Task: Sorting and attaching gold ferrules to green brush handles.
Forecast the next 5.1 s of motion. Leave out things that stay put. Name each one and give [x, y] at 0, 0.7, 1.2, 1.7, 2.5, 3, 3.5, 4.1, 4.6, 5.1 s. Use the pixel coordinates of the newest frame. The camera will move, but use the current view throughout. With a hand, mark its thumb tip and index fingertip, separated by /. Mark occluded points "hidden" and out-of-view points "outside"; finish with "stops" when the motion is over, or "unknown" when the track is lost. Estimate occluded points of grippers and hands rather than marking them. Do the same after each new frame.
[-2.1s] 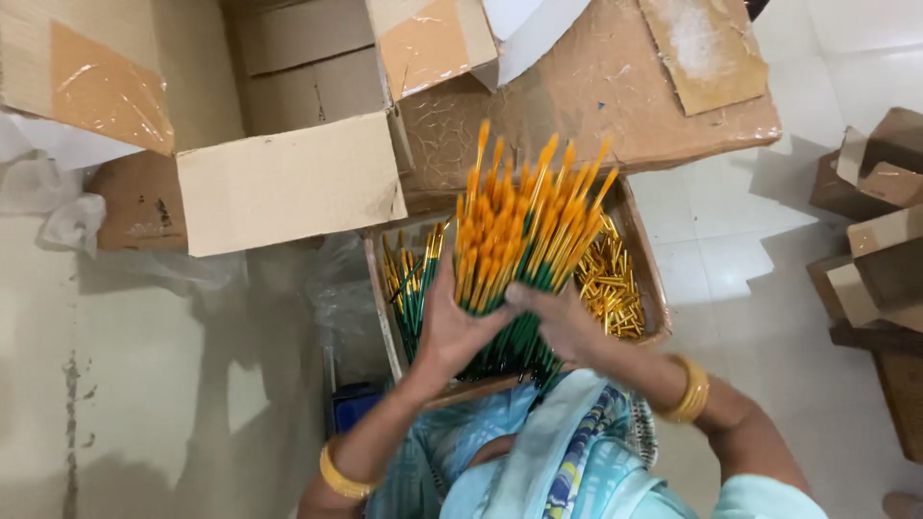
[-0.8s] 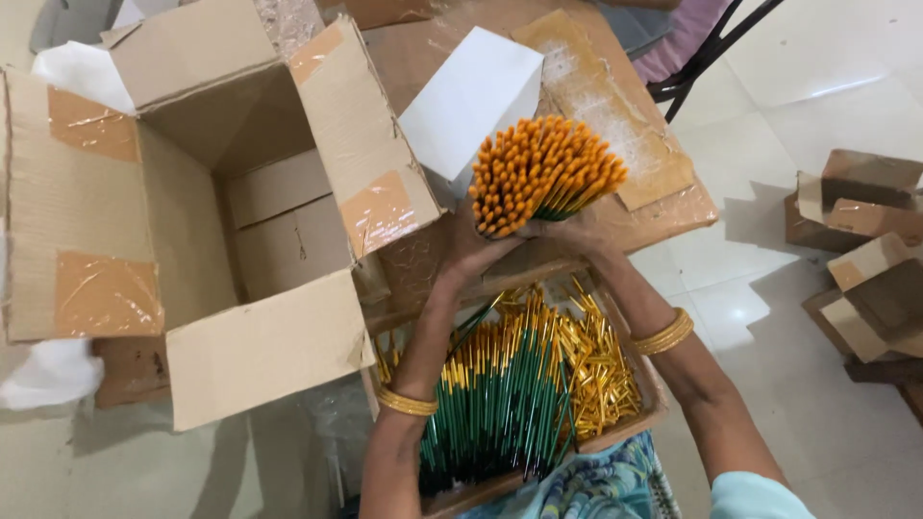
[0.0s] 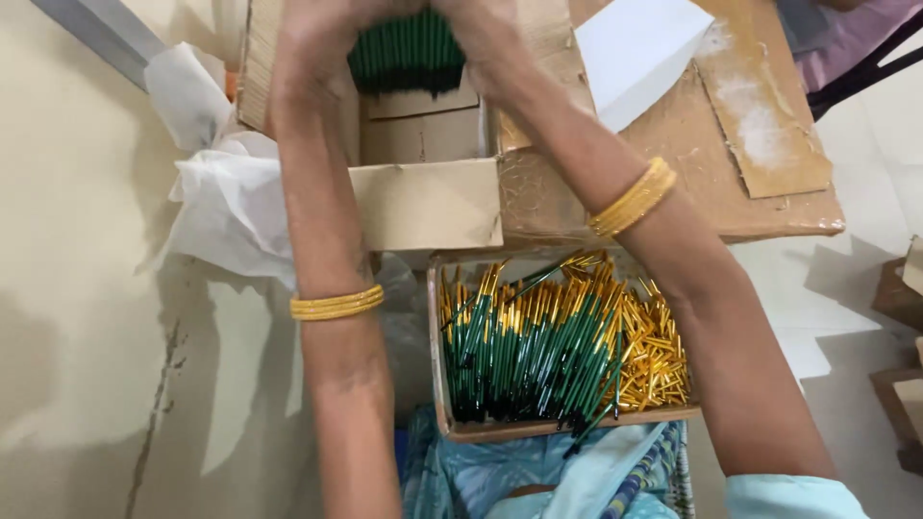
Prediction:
bunch of green paintbrushes with orange tips: [407, 43] [412, 103] [406, 126] [409, 155] stops
small bunch of green paintbrushes: [584, 360] [584, 360] [584, 360] [584, 360] [584, 360] [582, 374] [567, 346] [571, 356] stops
left hand: [417, 25]/outside [401, 132]/[391, 131] [385, 117]/[384, 103] [400, 252]/[397, 225] [472, 372]/[445, 342] [500, 359]/[453, 328] [508, 349]/[441, 315] [517, 332]/[467, 296] [521, 356]/[473, 314] [513, 374]/[503, 342]
right hand: [418, 11]/[423, 7] [422, 129]/[436, 126] [436, 139]/[433, 134] [464, 166]/[449, 148] [553, 278]/[545, 270] [549, 353]/[529, 346] [522, 352]/[506, 314] [530, 302]/[541, 313] [521, 342]/[547, 326] [512, 373]/[520, 347]

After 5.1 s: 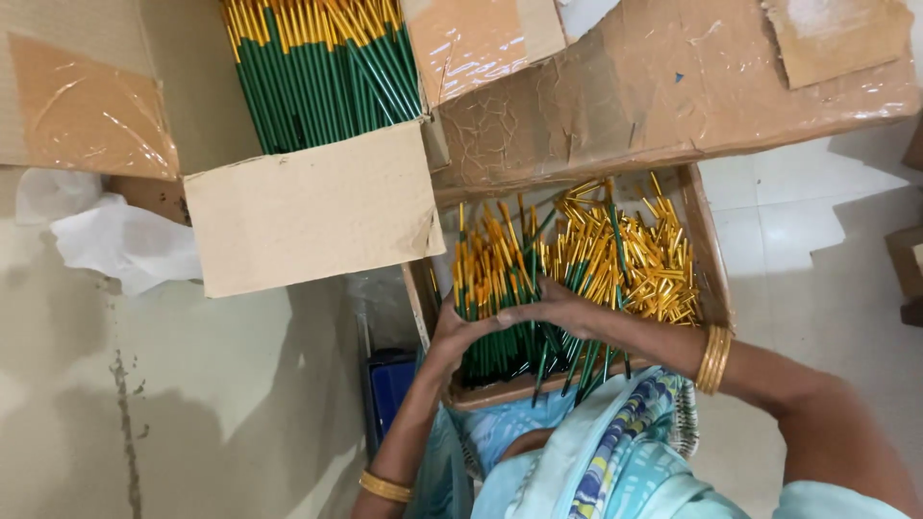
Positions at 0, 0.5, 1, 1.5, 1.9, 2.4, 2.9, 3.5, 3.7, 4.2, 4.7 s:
bunch of green paintbrushes with orange tips: [498, 296] [505, 301] [509, 329] [514, 336] [516, 334] [526, 344] [508, 297] [548, 240] [703, 86] [694, 9] [686, 10]
left hand: [505, 319]/[493, 283] [506, 340]/[473, 289] [506, 342]/[486, 294] [491, 332]/[491, 295] [505, 346]/[484, 292] [507, 355]/[493, 305] [503, 329]/[493, 297] [553, 290]/[529, 239] [637, 154]/[619, 85] [659, 85]/[628, 3] [638, 91]/[609, 27]
right hand: [505, 316]/[514, 283] [504, 341]/[508, 286] [513, 313]/[506, 273] [519, 308]/[506, 285] [521, 313]/[505, 295] [538, 323]/[522, 319] [514, 329]/[517, 287] [558, 278]/[569, 220] [650, 149]/[674, 65] [649, 97]/[676, 15] [634, 103]/[653, 29]

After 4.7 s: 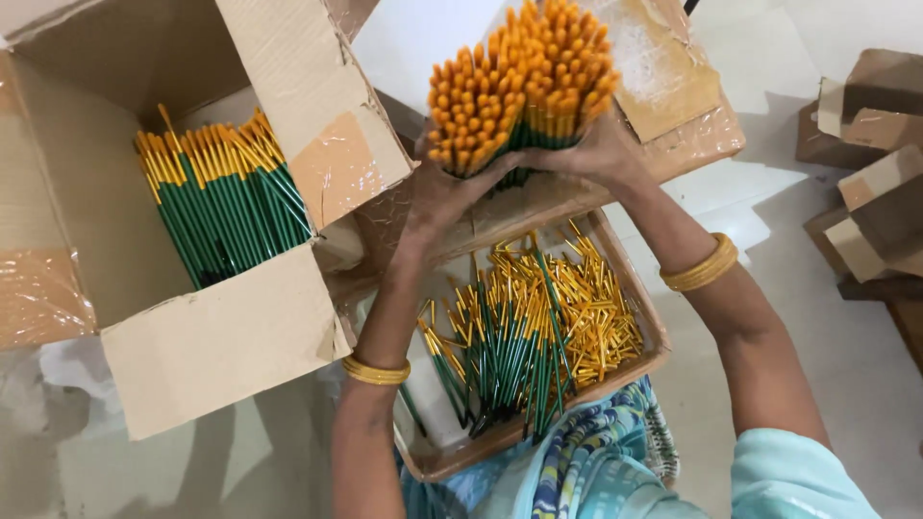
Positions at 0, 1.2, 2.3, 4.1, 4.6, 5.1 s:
bunch of green paintbrushes with orange tips: [519, 104] [618, 133] [572, 379] [454, 88] [461, 108] [459, 112]
left hand: [513, 162]/[477, 111] [520, 186]/[496, 135] [544, 355]/[550, 358] [404, 108]/[449, 94] [415, 142]/[447, 129] [470, 167]/[442, 134]
right hand: [521, 165]/[522, 100] [518, 138]/[535, 65] [559, 329]/[556, 325] [497, 135]/[492, 78] [499, 160]/[486, 114] [502, 167]/[470, 100]

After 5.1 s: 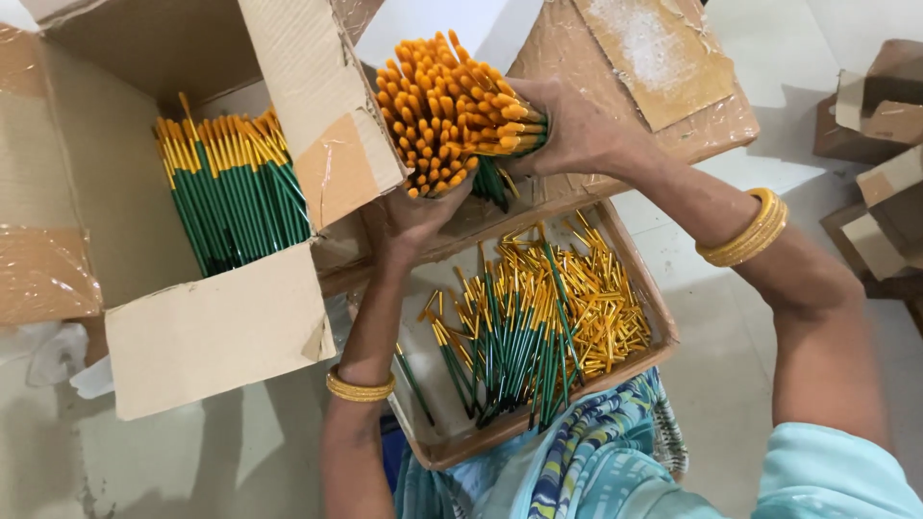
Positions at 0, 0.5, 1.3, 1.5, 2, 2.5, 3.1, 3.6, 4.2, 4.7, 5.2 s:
bunch of green paintbrushes with orange tips: [459, 118] [454, 121] [453, 134] [454, 137] [455, 135] [452, 122] [467, 125] [467, 151] [456, 130] [441, 118] [474, 116]
left hand: [471, 173]/[444, 139] [407, 155]/[446, 144] [425, 168]/[444, 157] [470, 186]/[449, 162] [471, 191]/[446, 162] [401, 155]/[436, 143] [413, 162]/[443, 155] [441, 186]/[454, 164] [469, 188]/[433, 148] [443, 183]/[434, 165] [490, 180]/[470, 154]
right hand: [500, 175]/[468, 108] [494, 174]/[480, 118] [506, 165]/[476, 121] [501, 174]/[475, 125] [494, 171]/[476, 118] [504, 173]/[478, 90] [516, 178]/[499, 113] [499, 209]/[479, 135] [494, 189]/[467, 116] [487, 170]/[458, 91] [510, 171]/[496, 106]

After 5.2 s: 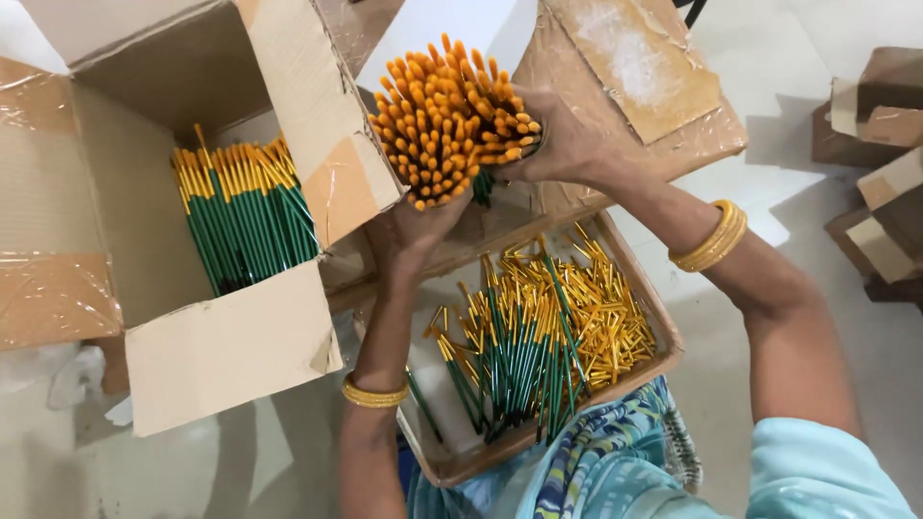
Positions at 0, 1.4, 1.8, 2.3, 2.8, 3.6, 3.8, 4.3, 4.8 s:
bunch of green paintbrushes with orange tips: [453, 127] [447, 145] [438, 133] [466, 235] [502, 379] [507, 386] [515, 386] [518, 383] [517, 372]
left hand: [473, 188]/[453, 164] [437, 200]/[421, 163] [457, 192]/[424, 169] [478, 262]/[463, 240] [502, 402]/[481, 378] [505, 417]/[492, 391] [503, 431]/[493, 396] [508, 419]/[503, 397] [517, 427]/[515, 402]
right hand: [489, 178]/[471, 116] [467, 212]/[448, 158] [459, 202]/[471, 104] [492, 256]/[497, 165] [533, 402]/[515, 362] [538, 407]/[527, 367] [559, 404]/[534, 380] [545, 416]/[534, 368] [551, 407]/[533, 372]

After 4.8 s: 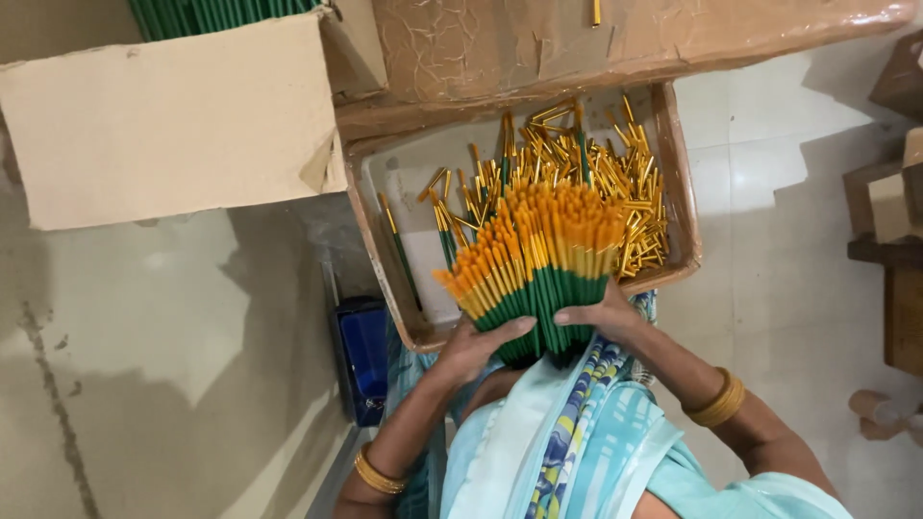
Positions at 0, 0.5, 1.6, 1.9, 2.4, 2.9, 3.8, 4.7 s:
bunch of green paintbrushes with orange tips: [537, 274] [543, 212] outside outside outside outside stops
small bunch of green paintbrushes: [521, 246] [521, 246] [521, 246] [521, 246] [521, 246] [521, 246] [484, 221] [480, 223]
left hand: [523, 327]/[525, 303] [522, 250]/[520, 214] unknown
right hand: [564, 317]/[552, 279] [570, 254]/[558, 208] outside outside outside outside [539, 223]/[512, 205] [539, 259]/[514, 234]

